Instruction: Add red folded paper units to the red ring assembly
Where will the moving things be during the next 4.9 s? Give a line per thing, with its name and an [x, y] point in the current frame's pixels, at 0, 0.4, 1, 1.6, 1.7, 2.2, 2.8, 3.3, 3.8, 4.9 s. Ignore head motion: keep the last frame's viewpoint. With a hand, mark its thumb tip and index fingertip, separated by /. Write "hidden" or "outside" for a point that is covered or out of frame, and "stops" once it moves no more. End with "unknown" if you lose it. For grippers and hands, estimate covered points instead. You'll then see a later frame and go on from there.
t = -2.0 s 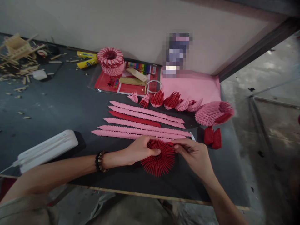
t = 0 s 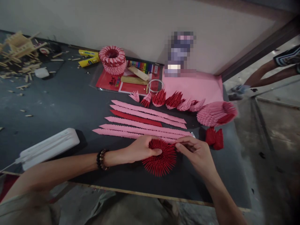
left hand: [164, 152]/[167, 150] [164, 152]/[167, 149] [165, 153]/[168, 150] [164, 153]/[170, 147] [164, 153]/[169, 148] [164, 152]/[169, 147] [164, 154]/[167, 151] [165, 153]/[170, 150] [166, 153]/[166, 146] [154, 132]/[167, 135]
right hand: [176, 145]/[175, 143] [176, 144]/[175, 143] [179, 142]/[178, 141] [177, 143]/[175, 142] [177, 143]/[175, 143] [176, 142]/[174, 142] [172, 148]/[172, 149] [172, 148]/[173, 152] [168, 149]/[171, 148] [179, 142]/[176, 144]

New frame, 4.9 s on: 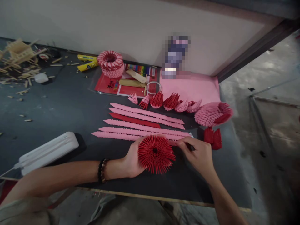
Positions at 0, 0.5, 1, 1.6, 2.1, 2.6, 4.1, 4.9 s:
small bunch of red folded paper units: hidden hidden [177, 143] [176, 145] [175, 147] [170, 149] [171, 150] [174, 150]
left hand: [152, 133]/[165, 136] [149, 138]/[161, 139] [146, 135]/[160, 134] [148, 134]/[160, 133] [148, 134]/[160, 133] [148, 135]/[157, 137] [149, 137]/[157, 139] [148, 137]/[155, 139]
right hand: [177, 143]/[175, 145] [170, 154]/[164, 150] [176, 144]/[175, 142] [172, 145]/[171, 145] [171, 149]/[169, 145] [172, 149]/[169, 147] [172, 148]/[170, 148] [172, 151]/[170, 147]

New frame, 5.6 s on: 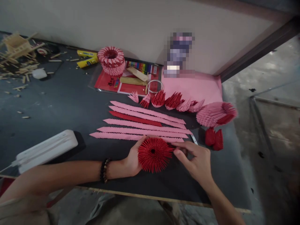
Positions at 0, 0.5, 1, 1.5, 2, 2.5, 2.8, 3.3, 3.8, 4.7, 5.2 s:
left hand: [147, 135]/[156, 138] [148, 136]/[157, 138] [149, 136]/[157, 137] [149, 136]/[157, 136] [150, 136]/[159, 138] [151, 138]/[158, 137] [148, 136]/[156, 137] [149, 134]/[157, 137] [147, 132]/[161, 135] [149, 133]/[162, 134] [149, 131]/[164, 134]
right hand: [174, 148]/[172, 144] [172, 151]/[170, 151] [173, 149]/[173, 152] [178, 147]/[176, 145] [172, 149]/[171, 148] [171, 151]/[169, 148] [170, 150]/[171, 143] [169, 151]/[171, 140] [172, 146]/[181, 133] [167, 151]/[171, 133] [171, 152]/[165, 140]

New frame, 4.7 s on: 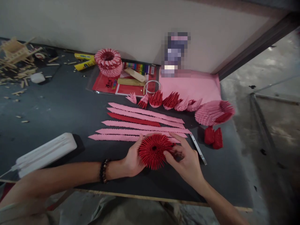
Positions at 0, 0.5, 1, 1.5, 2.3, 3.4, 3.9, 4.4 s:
red paper ring assembly: [155, 151] [155, 150] [155, 156] [158, 166] [156, 157] [156, 158] [155, 159] [158, 158]
left hand: [147, 133]/[160, 134] [147, 132]/[162, 134] [150, 135]/[163, 138] [154, 140]/[170, 146] [146, 137]/[163, 137] [151, 137]/[163, 137] [152, 140]/[165, 139] [149, 135]/[165, 136]
right hand: [166, 152]/[170, 133] [170, 152]/[164, 140] [170, 149]/[172, 155] [170, 150]/[163, 145] [176, 146]/[172, 143] [173, 149]/[171, 146] [170, 151]/[173, 152] [175, 151]/[176, 151]

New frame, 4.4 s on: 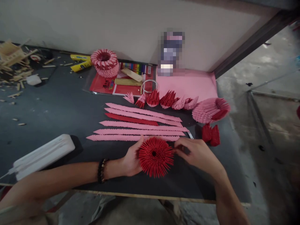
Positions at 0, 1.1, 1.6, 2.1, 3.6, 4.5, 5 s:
red paper ring assembly: [156, 156] [153, 157] [154, 156] [154, 156] [153, 159] [148, 149] [151, 152]
long strip of red paper units: [131, 119] [131, 119] [131, 119] [131, 119] [131, 121] [157, 124] [142, 134]
red folded paper unit: [174, 151] [171, 144] [169, 145] [168, 145] hidden hidden hidden
left hand: [147, 134]/[162, 134] [148, 136]/[161, 135] [148, 136]/[162, 134] [148, 136]/[160, 135] [150, 136]/[157, 141] [149, 127]/[161, 139] [148, 131]/[163, 136]
right hand: [173, 149]/[173, 149] [172, 145]/[174, 146] [171, 147]/[175, 149] [169, 146]/[168, 144] [146, 126]/[145, 124] [181, 135]/[174, 127] [170, 141]/[162, 133]

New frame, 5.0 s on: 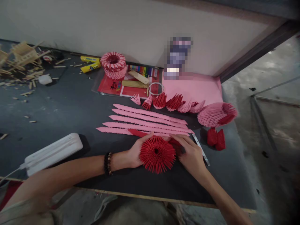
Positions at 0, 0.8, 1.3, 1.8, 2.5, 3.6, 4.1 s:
long strip of red paper units: [149, 136] [136, 138] stops
short stack of red paper units: hidden [186, 131] [182, 136] [181, 138] [187, 137] [185, 143] [189, 142]
right hand: [176, 144]/[168, 135] [185, 133]/[186, 128] [182, 135]/[182, 134] [176, 140]/[180, 136] [183, 139]/[185, 135] [178, 145]/[181, 142] [176, 143]/[189, 146]

